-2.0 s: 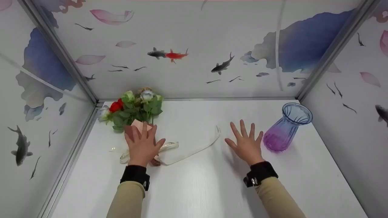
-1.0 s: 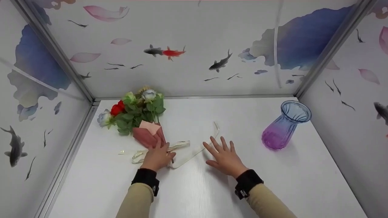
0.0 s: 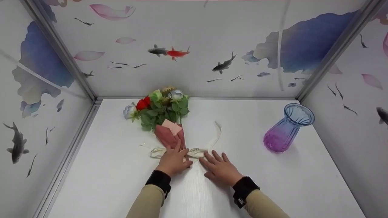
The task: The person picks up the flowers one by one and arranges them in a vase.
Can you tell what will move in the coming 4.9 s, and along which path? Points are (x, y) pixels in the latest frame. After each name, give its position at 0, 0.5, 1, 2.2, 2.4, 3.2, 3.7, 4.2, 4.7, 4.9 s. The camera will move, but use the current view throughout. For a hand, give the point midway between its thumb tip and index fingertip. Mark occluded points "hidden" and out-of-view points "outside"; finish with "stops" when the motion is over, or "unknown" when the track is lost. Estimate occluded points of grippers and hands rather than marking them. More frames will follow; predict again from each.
bunch of artificial flowers: (160, 108) (172, 107) stops
pink wrapping paper: (172, 136) (179, 137) stops
left hand: (193, 156) (197, 156) (178, 144) (162, 153) (161, 153) (158, 154) (157, 157) (161, 154) (168, 146) (169, 146)
right hand: (206, 166) (213, 164) (215, 156) (232, 158) (235, 158) (228, 162) (220, 166) (220, 173) (215, 164) (216, 158)

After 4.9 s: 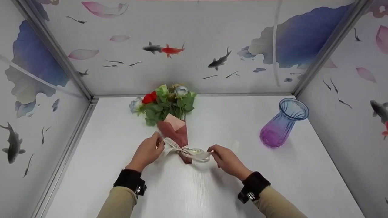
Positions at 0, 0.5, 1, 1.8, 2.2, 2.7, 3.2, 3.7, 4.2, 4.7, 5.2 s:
cream ribbon: (182, 150) (183, 150) (182, 150) (181, 152) (179, 153) (175, 154) stops
left hand: (166, 143) (165, 141) (161, 145) (154, 146) (149, 146) (144, 146) (143, 146) (139, 146) (134, 145) (123, 146) (110, 151)
right hand: (212, 154) (212, 156) (216, 162) (222, 161) (225, 161) (229, 161) (235, 159) (241, 159) (244, 159) (247, 159) (251, 159)

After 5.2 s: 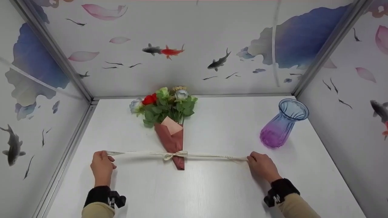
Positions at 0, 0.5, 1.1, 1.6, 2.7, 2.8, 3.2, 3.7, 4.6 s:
left hand: (109, 153) (102, 156) (99, 160) (125, 153) (169, 159) (168, 159) (165, 158) (158, 158) (145, 157)
right hand: (251, 160) (256, 161) (261, 160) (256, 153) (207, 165) (209, 165) (211, 164) (221, 162) (231, 160)

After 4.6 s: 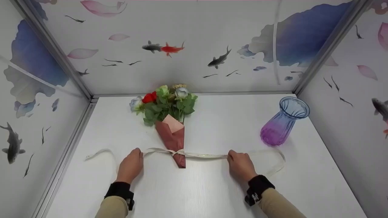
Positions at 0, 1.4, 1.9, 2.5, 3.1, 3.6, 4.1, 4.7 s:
left hand: (145, 155) (151, 147) (182, 148) stops
right hand: (231, 158) (231, 155) (211, 151) (189, 156) (183, 159) (185, 160) (186, 156) (183, 154)

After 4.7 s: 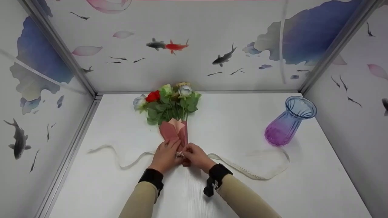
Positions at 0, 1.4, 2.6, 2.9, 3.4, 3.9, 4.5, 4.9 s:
cream ribbon: (181, 154) (187, 156) (199, 150) (198, 150) (199, 152) (199, 153) stops
right hand: (186, 153) (195, 159) (237, 137) (244, 133) (254, 127) (257, 123) (254, 120) (232, 128)

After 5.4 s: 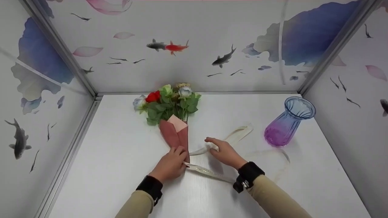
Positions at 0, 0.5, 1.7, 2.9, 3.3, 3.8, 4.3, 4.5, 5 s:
pink wrapping paper: (176, 134) (176, 135) (180, 137) (180, 137) (180, 137) (184, 138) (186, 138) stops
cream ribbon: (200, 168) (197, 179) stops
left hand: (188, 161) (185, 169) (179, 142) (185, 150) (191, 152) (202, 160) (201, 161) (197, 161) (190, 159)
right hand: (210, 145) (205, 156) (193, 161) (193, 162) (199, 148) (206, 140) (210, 140) (216, 140) (223, 145)

